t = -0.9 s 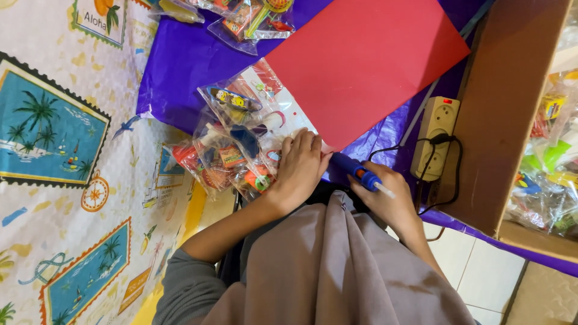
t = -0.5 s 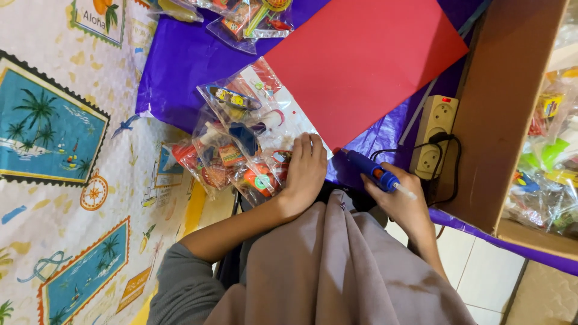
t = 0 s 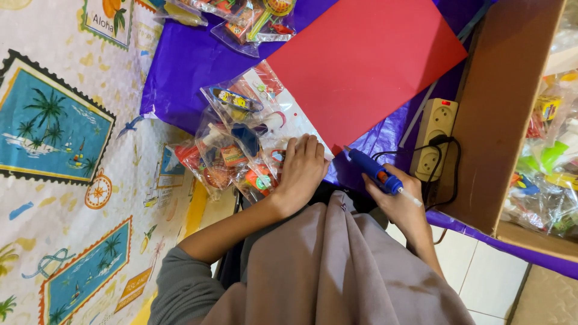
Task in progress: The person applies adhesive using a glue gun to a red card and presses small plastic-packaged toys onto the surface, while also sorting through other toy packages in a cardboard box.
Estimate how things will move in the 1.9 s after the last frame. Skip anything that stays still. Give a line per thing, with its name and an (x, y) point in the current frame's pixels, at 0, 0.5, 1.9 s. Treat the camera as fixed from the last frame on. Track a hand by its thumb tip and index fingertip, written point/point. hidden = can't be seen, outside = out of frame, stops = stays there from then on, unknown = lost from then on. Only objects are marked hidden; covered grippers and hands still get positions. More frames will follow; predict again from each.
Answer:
blue glue gun: (375, 171) (357, 173) (347, 171)
left hand: (329, 161)/(319, 146) (329, 143)/(316, 145) (330, 136)/(318, 140)
right hand: (365, 182)/(376, 185) (352, 184)/(361, 178) (345, 182)/(357, 181)

